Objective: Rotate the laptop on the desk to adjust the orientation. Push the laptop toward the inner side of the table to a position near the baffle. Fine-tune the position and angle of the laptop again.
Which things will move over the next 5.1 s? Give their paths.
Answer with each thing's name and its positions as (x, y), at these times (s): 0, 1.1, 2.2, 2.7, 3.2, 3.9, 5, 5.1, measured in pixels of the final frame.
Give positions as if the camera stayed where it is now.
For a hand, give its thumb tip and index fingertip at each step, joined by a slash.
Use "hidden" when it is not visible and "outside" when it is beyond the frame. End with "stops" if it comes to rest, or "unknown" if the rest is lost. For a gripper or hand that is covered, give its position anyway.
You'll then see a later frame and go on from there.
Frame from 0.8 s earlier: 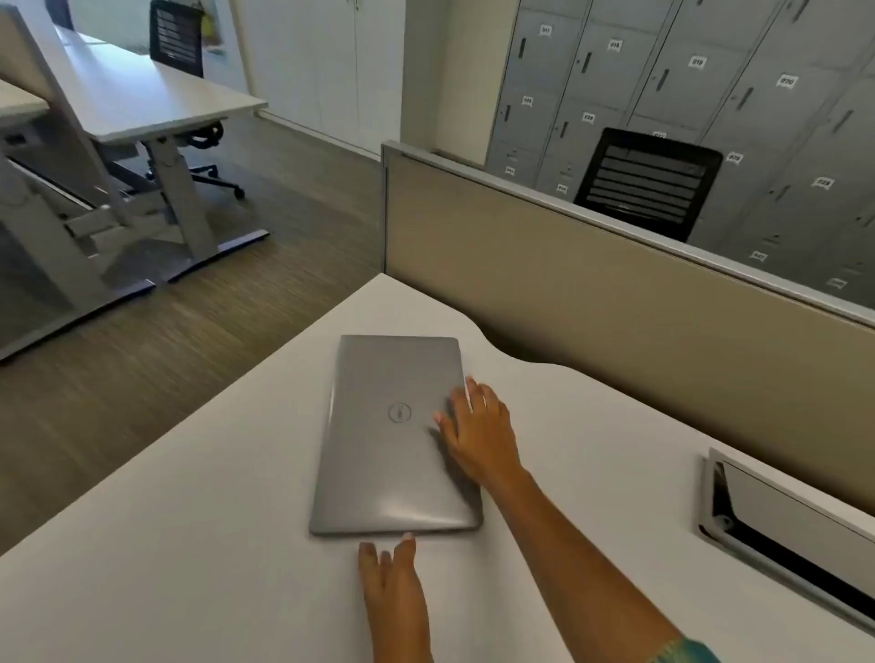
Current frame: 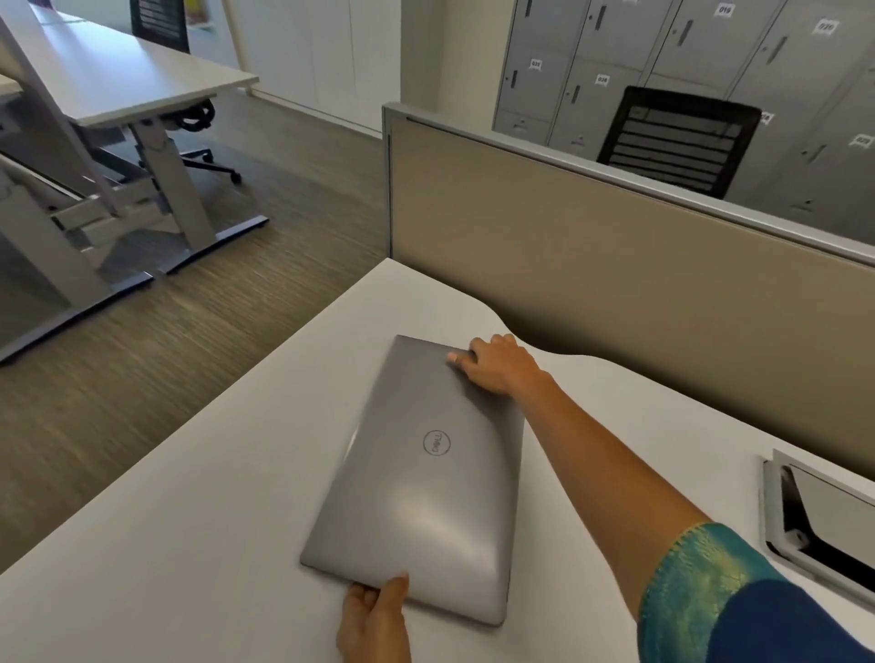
silver Dell laptop: (428, 462) outside outside outside outside outside outside outside
left hand: (403, 592)/(381, 574) outside outside outside outside outside unknown
right hand: (453, 355)/(475, 357) outside outside outside outside outside outside outside

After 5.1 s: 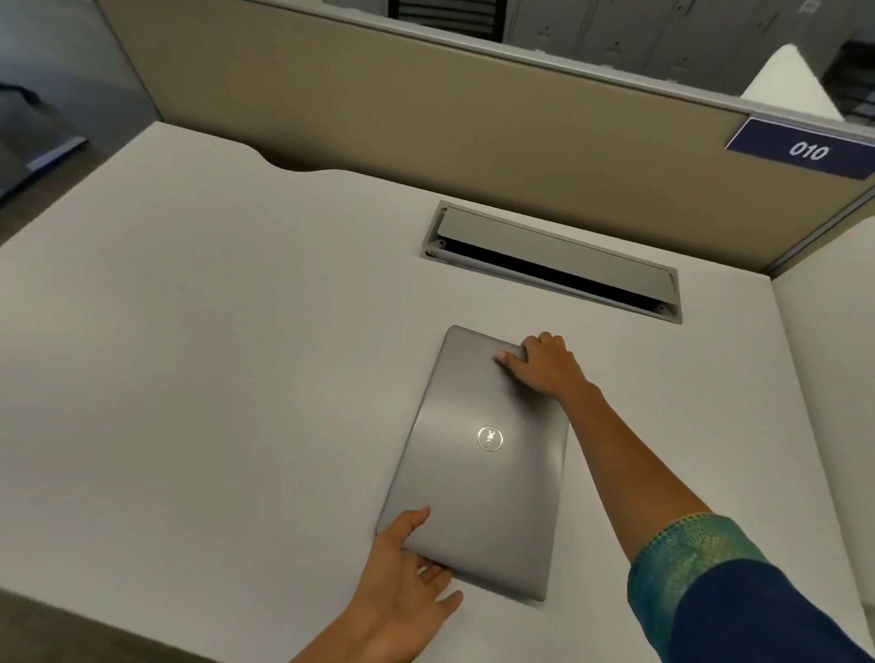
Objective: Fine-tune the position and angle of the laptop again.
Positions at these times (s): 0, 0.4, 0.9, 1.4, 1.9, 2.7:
silver Dell laptop: (481, 450) (492, 459) (473, 430) (474, 436) stops
left hand: (441, 515)/(460, 532) (401, 477)/(406, 479) (385, 369)/(384, 378) (391, 380)/(389, 386) (396, 382)/(389, 384) (404, 396)/(377, 378)
right hand: (499, 352)/(526, 356) (573, 414)/(594, 433) (567, 467)/(574, 482) (567, 474)/(577, 483) (572, 478)/(580, 487) (575, 484)/(601, 473)

